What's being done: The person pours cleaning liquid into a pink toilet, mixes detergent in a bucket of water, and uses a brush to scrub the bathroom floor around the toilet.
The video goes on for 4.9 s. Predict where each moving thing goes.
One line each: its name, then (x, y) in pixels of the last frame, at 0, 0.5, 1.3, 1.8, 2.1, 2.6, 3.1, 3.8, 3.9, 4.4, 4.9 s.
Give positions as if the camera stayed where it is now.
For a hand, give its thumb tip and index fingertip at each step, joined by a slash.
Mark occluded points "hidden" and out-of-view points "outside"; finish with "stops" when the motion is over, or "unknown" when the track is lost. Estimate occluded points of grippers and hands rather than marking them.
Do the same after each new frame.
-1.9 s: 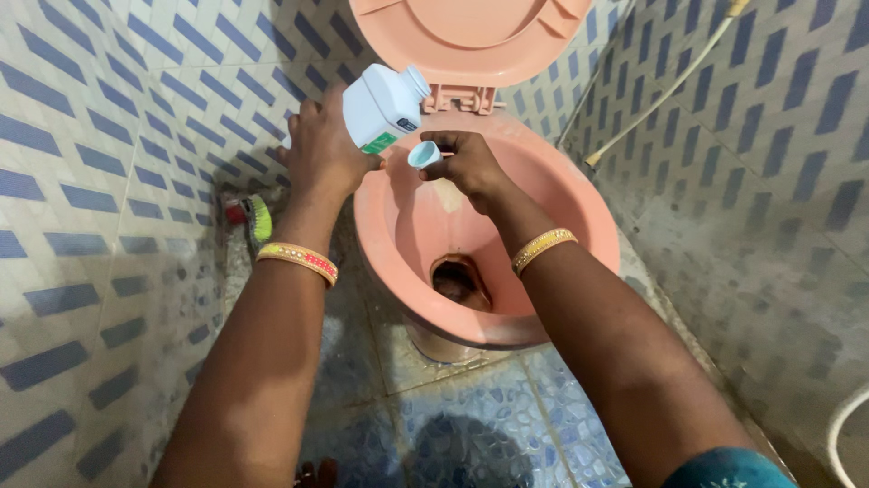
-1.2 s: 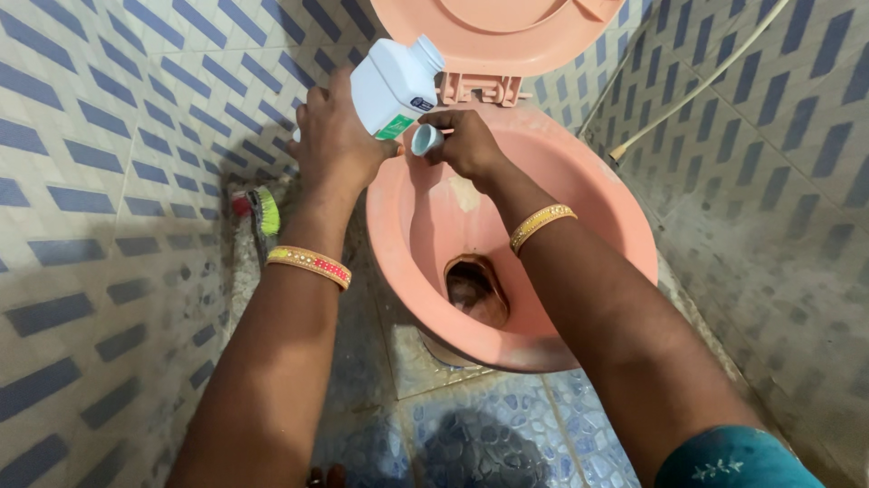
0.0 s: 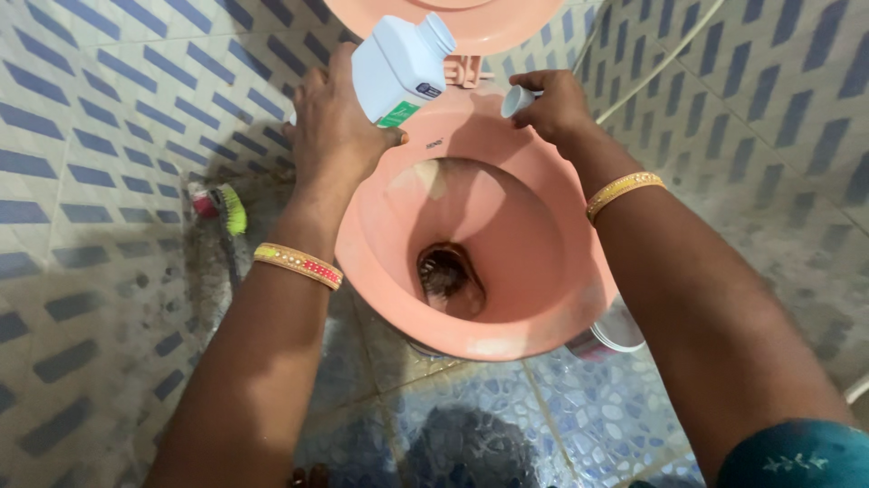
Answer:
white cleaner bottle with green label: (386, 79) (419, 82) (409, 87) (363, 104) (355, 126) (390, 146) (407, 140) stops
small white bottle cap: (516, 102) (582, 136) (522, 247) (408, 206) (437, 156) (482, 162) (492, 165) (486, 171) stops
left hand: (404, 140)/(353, 49) (436, 150)/(388, 57) (426, 159)/(369, 60) (378, 173)/(324, 76) (354, 170)/(338, 87) (400, 175)/(397, 108) (391, 147)/(420, 103) (386, 146)/(420, 101) (388, 142)/(421, 100) (384, 145)/(421, 94) (386, 139)/(423, 95)
right hand: (517, 127)/(515, 80) (581, 162)/(575, 117) (548, 267)/(502, 235) (425, 231)/(398, 188) (440, 177)/(434, 138) (478, 184)/(472, 151) (488, 187)/(483, 153) (483, 192)/(475, 158) stops

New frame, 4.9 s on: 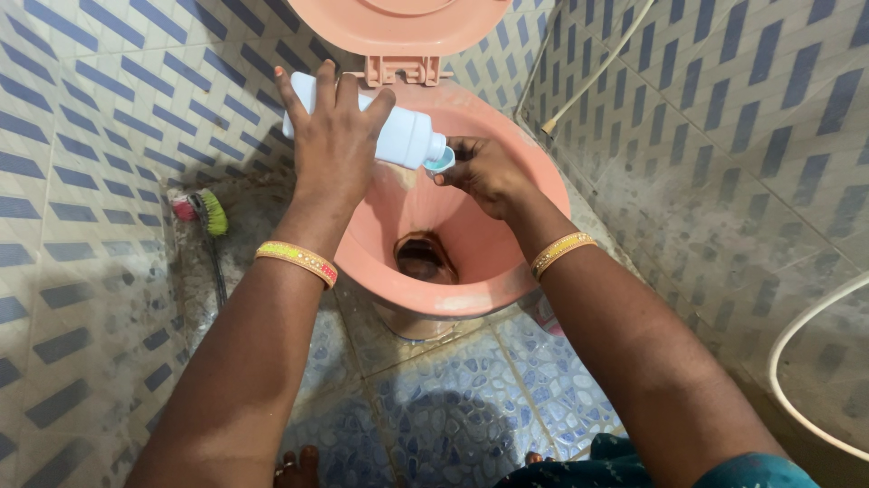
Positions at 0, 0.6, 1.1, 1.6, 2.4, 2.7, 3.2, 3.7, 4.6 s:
white cleaner bottle with green label: (367, 126) (408, 110) (499, 96) (532, 94) (545, 109) (559, 103) (557, 81) (513, 71) (226, 81)
small white bottle cap: (440, 160) (460, 143) (561, 83) (635, 82) (603, 134) (607, 146) (604, 122) (620, 94) (329, 86)
left hand: (352, 131)/(382, 91) (416, 163)/(382, 90) (521, 127)/(480, 82) (551, 129)/(512, 77) (539, 144)/(571, 61) (553, 117)/(596, 59) (534, 127)/(550, 42) (527, 103)/(494, 31) (267, 95)/(178, 33)
right hand: (440, 176)/(431, 150) (464, 154)/(455, 133) (562, 94)/(559, 73) (650, 87)/(631, 60) (603, 145)/(597, 121) (600, 152)/(594, 126) (608, 129)/(603, 114) (613, 109)/(632, 81) (337, 112)/(323, 78)

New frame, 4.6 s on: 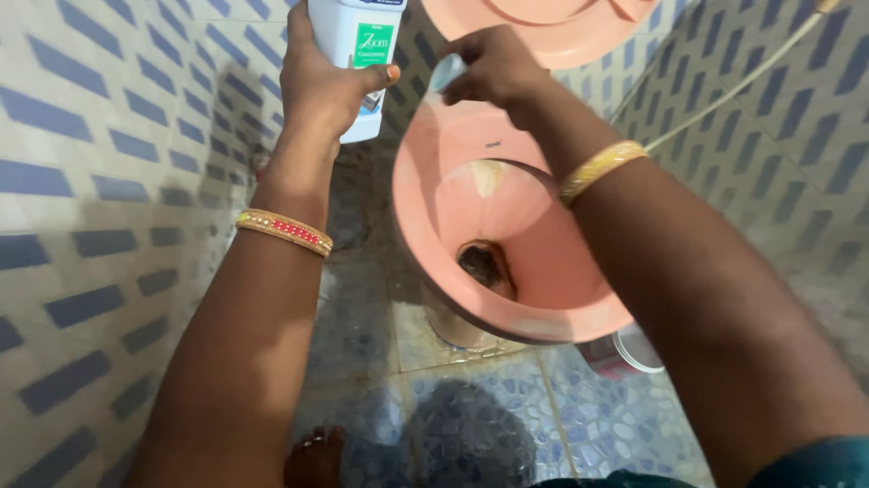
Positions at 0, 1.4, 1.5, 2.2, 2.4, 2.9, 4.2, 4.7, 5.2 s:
white cleaner bottle with green label: (358, 52) (502, 124) (547, 133) (768, 168) (810, 193) outside (754, 396) (733, 424) (775, 441)
small white bottle cap: (447, 73) (559, 47) (601, 59) outside outside outside (768, 385) (796, 411) (827, 440)
left hand: (394, 72)/outside (507, 165)/(473, 81) (544, 175)/(508, 89) (743, 204)/(683, 123) (779, 229)/(726, 148) (868, 349)/(831, 258) (735, 421)/(715, 375) (676, 426)/(659, 367) (714, 416)/(691, 356)
right hand: (449, 101)/(443, 64) (548, 64)/(549, 31) (567, 43)/(612, 59) (832, 25)/(781, 30) (843, 79)/(836, 92) outside (749, 397)/(745, 366) (752, 423)/(749, 410) (699, 373)/(705, 367)

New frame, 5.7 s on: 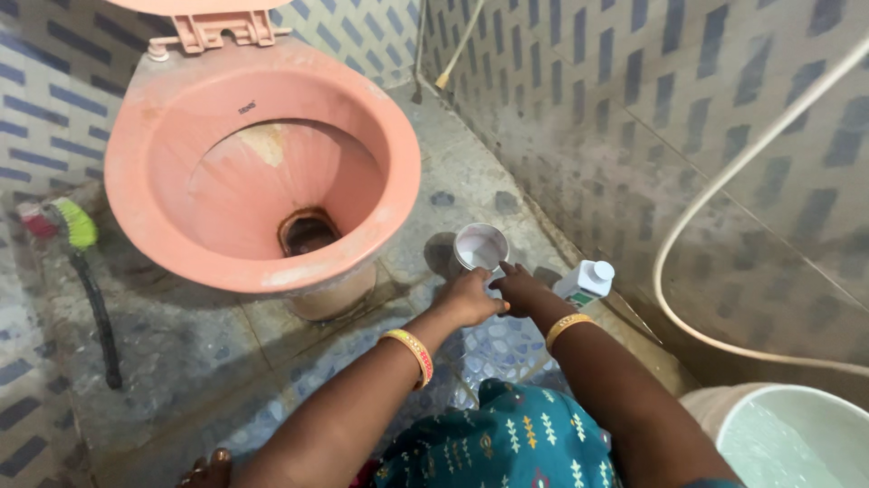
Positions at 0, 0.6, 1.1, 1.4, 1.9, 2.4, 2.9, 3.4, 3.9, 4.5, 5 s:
small pink and white plastic tub: (479, 253) (522, 303) outside outside outside outside (544, 181) (517, 249) (502, 247) (444, 330) (414, 335)
left hand: (507, 307)/(487, 273) (549, 286)/(545, 226) outside outside/(778, 476) outside (750, 366)/(715, 340) (457, 120)/(452, 114) (526, 196)/(501, 179) (545, 218)/(529, 205) (467, 331)/(478, 311) (424, 368)/(416, 355)
right hand: (502, 315)/(490, 286) (530, 260)/(532, 249) outside outside outside/(686, 486) outside/(852, 483) (540, 180)/(536, 150) (564, 192)/(564, 203) (553, 126)/(546, 130) (462, 231)/(457, 248) (485, 258)/(483, 254)

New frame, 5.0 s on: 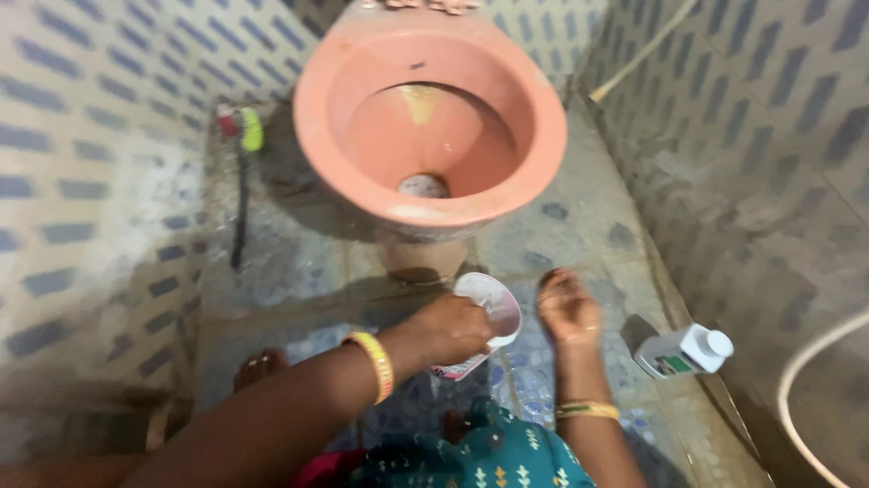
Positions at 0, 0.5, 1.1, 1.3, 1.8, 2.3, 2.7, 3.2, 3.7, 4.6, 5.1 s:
small pink and white plastic tub: (475, 325) (376, 300) (306, 283) (330, 300) (362, 313) (370, 305) (401, 302) (530, 324) (536, 329) (547, 331) (547, 331)
long black brush with green and red bristles: (243, 171) (243, 171) (243, 171) (243, 171) (231, 175) (240, 163) (230, 176) (223, 186) (209, 81) outside (674, 232)
left hand: (481, 360)/(476, 345) (396, 316)/(383, 305) (320, 286)/(320, 271) (278, 247)/(264, 245) (273, 263)/(260, 264) (303, 254)/(277, 239) (286, 246)/(279, 252) (278, 211)/(282, 209) (292, 188)/(277, 176) (416, 228)/(401, 186) (243, 153)/(254, 160)
right hand: (573, 275)/(573, 271) outside (319, 291)/(324, 279) (341, 305)/(348, 296) (379, 330)/(382, 321) (383, 321)/(388, 309) (422, 314)/(430, 301) (524, 339)/(525, 333) (521, 338)/(517, 340) (568, 98)/(567, 83) (624, 184)/(646, 167)

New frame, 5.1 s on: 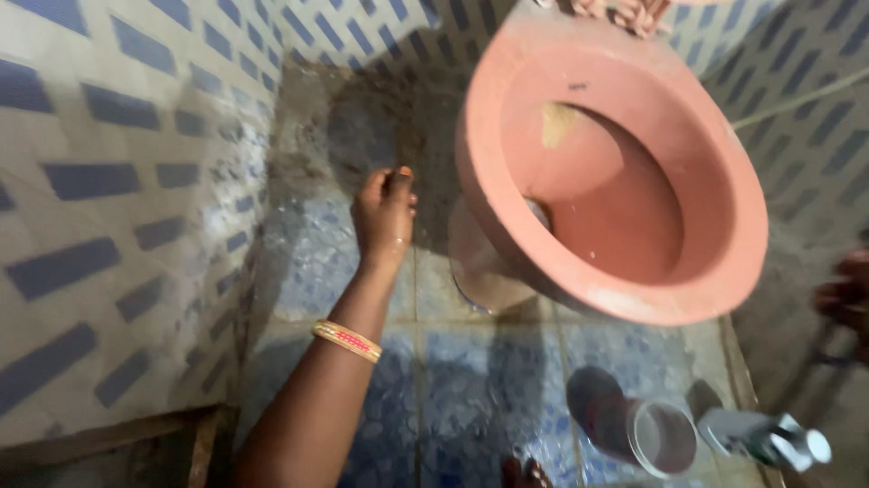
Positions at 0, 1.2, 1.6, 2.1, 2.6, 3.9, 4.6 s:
long black brush with green and red bristles: (826, 355) (382, 333) (278, 276) (360, 269) (429, 248) (394, 253) (394, 253)
left hand: (408, 165)/(410, 173) outside/(366, 455) (370, 296)/(344, 284) (387, 307)/(357, 295) (391, 236)/(367, 222) (419, 205)/(411, 198) (592, 85)/(599, 60)
right hand: (781, 289)/(805, 276) (421, 349)/(436, 340) (369, 330)/(384, 323) (375, 310)/(394, 310) (445, 291)/(464, 282) (405, 263)/(426, 242) (660, 68)/(643, 70)

